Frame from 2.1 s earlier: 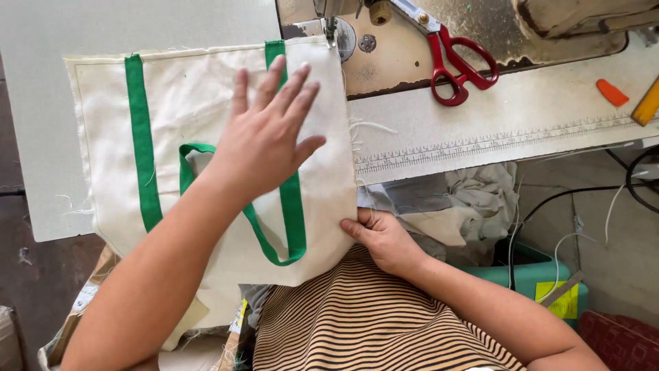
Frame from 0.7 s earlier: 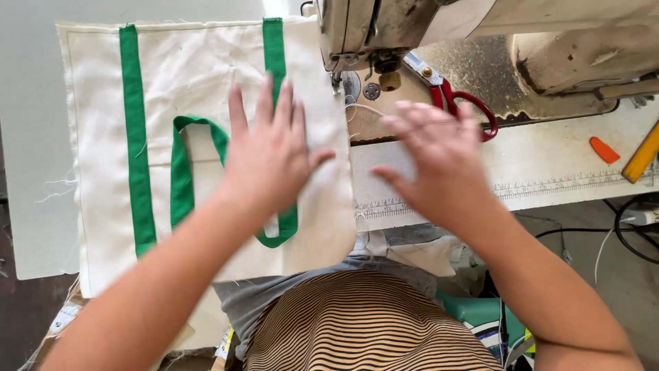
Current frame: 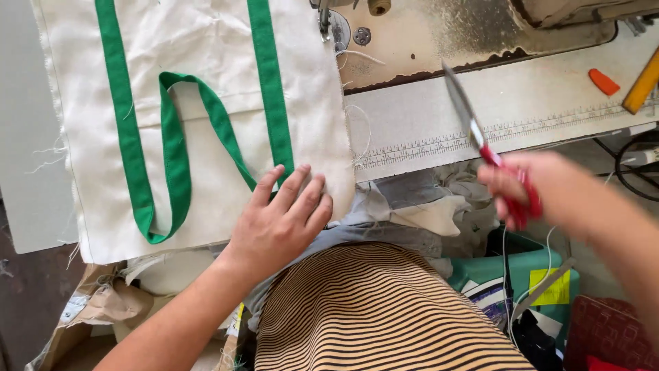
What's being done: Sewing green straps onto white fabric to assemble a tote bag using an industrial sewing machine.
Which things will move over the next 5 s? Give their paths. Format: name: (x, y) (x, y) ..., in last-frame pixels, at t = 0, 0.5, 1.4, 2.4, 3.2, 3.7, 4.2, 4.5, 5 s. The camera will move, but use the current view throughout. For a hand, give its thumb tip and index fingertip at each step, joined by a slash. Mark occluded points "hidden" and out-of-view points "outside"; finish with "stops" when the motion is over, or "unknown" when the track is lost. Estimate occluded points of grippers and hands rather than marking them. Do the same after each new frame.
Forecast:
white tote bag with green straps: (201, 113) (213, 116) (188, 87) (203, 96) (206, 109) (206, 107) (204, 87) (200, 67) (187, 25)
red-handled scissors: (486, 153) (394, 239) (365, 135) (459, 165) (474, 47) stops
left hand: (321, 198)/(325, 198) (332, 202)/(331, 196) (315, 202)/(322, 193) (324, 197)/(328, 189) (321, 195)/(329, 185) (346, 167)/(337, 120) (352, 164)/(332, 104) (348, 142)/(330, 80) (337, 92)/(320, 28)
right hand: (480, 182)/(484, 203) (398, 270)/(399, 287) (367, 140)/(368, 191) (446, 200)/(470, 218) (375, 174)/(359, 165) (352, 192)/(351, 193) (357, 182)/(350, 185) (346, 160)/(346, 161) (329, 118)/(334, 114)

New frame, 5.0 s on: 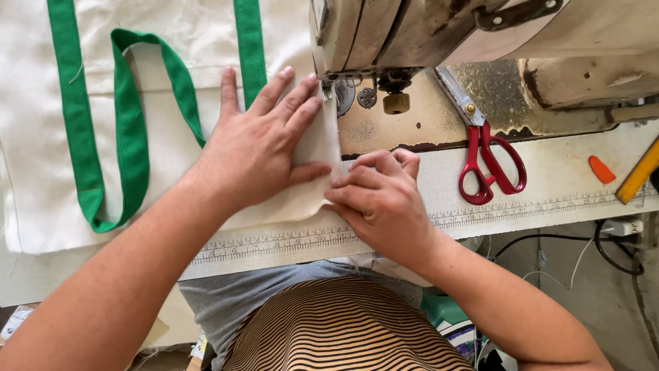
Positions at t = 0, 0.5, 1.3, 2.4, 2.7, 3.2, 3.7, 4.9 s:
white tote bag with green straps: (165, 93) (170, 108) (165, 99) (141, 59) (138, 48) (138, 48) hidden (181, 221)
left hand: (332, 168)/(319, 94) (333, 159)/(327, 85) (320, 186)/(310, 116) (310, 67)/(312, 11) (310, 70)/(310, 4) (308, 74)/(308, 7) unknown
right hand: (322, 200)/(328, 196) (341, 206)/(343, 173) (360, 203)/(331, 186) unknown

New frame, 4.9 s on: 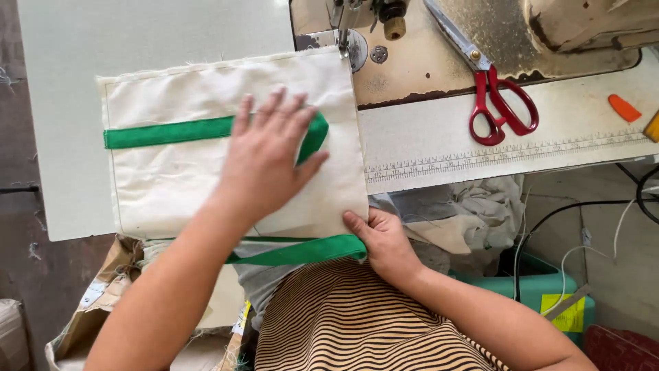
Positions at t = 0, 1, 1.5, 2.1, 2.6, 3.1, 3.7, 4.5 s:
white tote bag with green straps: (229, 155) (238, 156) (230, 138) (218, 103) (226, 108) (222, 103) (217, 62) (214, 47)
left hand: (319, 147)/(307, 104) (357, 166)/(343, 108) (355, 167)/(343, 114) (344, 109)/(333, 55) (336, 163)/(323, 145) (344, 191)/(339, 163) (338, 143)/(334, 114) (343, 140)/(337, 90)
right hand: (347, 217)/(336, 218) (351, 216)/(346, 219) (352, 187)/(355, 153) (341, 134)/(346, 98) (372, 186)/(365, 179) (360, 204)/(352, 200) (346, 166)/(344, 148) (350, 155)/(348, 139)

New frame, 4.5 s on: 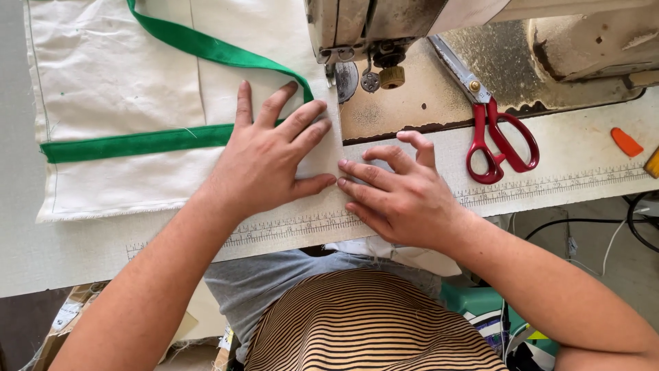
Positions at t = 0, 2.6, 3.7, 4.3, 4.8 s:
white tote bag with green straps: (180, 82) (75, 102) (119, 207) (119, 209) (89, 221)
red-handled scissors: (484, 105) (484, 105) (271, 304) (280, 235) (466, 176)
left hand: (334, 178)/(326, 121) (201, 81)/(154, 20) (218, 168)/(167, 131) (235, 174)/(166, 134) (196, 144)/(129, 121)
right hand: (342, 201)/(339, 182) (606, 94)/(603, 93) (317, 305)/(324, 326) (316, 247)/(352, 252) (468, 218)/(505, 223)

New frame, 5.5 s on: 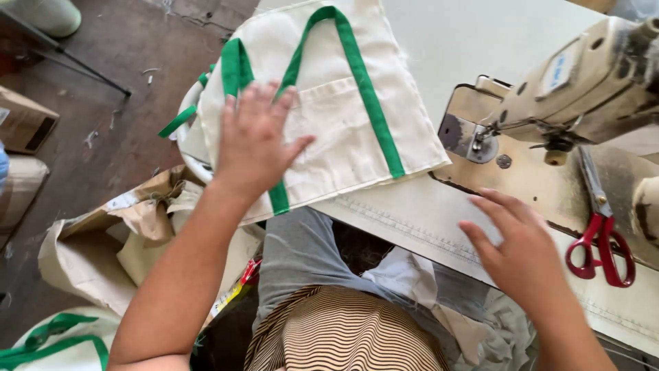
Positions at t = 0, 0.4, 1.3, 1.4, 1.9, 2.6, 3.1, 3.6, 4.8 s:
white tote bag with green straps: (319, 113) (318, 97) (317, 99) (318, 96) (93, 189) outside stops
white fabric panel: hidden hidden hidden hidden hidden (199, 247) (199, 247) (207, 244) (215, 246)
left hand: (314, 139)/(289, 90) (278, 25)/(274, 18) (293, 44)/(290, 26) (269, 58)/(224, 32) outside (271, 277)/(269, 275) (237, 266)/(238, 269) (243, 240)/(245, 245) (243, 243)/(244, 247)
right hand: (464, 225)/(472, 196) (386, 164)/(382, 150) (388, 165)/(384, 135) (384, 164)/(376, 136) (332, 168)/(328, 134) (317, 173)/(317, 144) (308, 164)/(313, 138) (351, 167)/(364, 136) (389, 183)/(396, 201)

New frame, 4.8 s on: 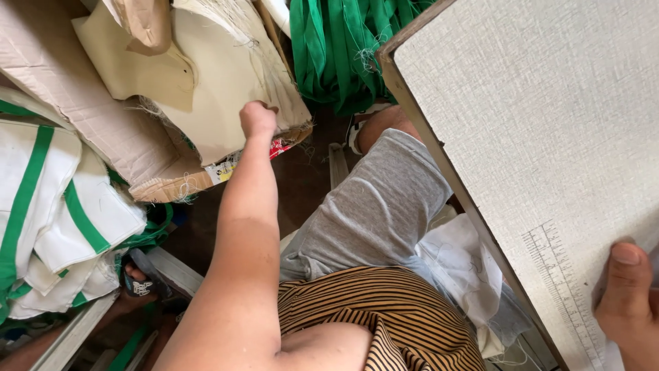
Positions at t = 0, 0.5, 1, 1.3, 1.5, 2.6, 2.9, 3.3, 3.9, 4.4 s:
white fabric panel: (232, 88) (230, 85) (292, 221) (392, 225) (395, 209) outside (629, 192) outside (616, 42) outside
white fabric panel: hidden hidden (350, 155) (462, 194) (466, 183) (413, 272) stops
left hand: (274, 108)/(272, 111) (252, 104)/(240, 112) (414, 274)/(366, 260) (473, 294)/(449, 292) (469, 278)/(458, 283) outside outside outside outside outside
right hand: (598, 249)/(617, 313) (612, 242)/(609, 298) (596, 318)/(601, 254) (481, 311)/(482, 274) (448, 275)/(453, 248) (465, 290)/(473, 259) outside outside/(633, 345) outside outside

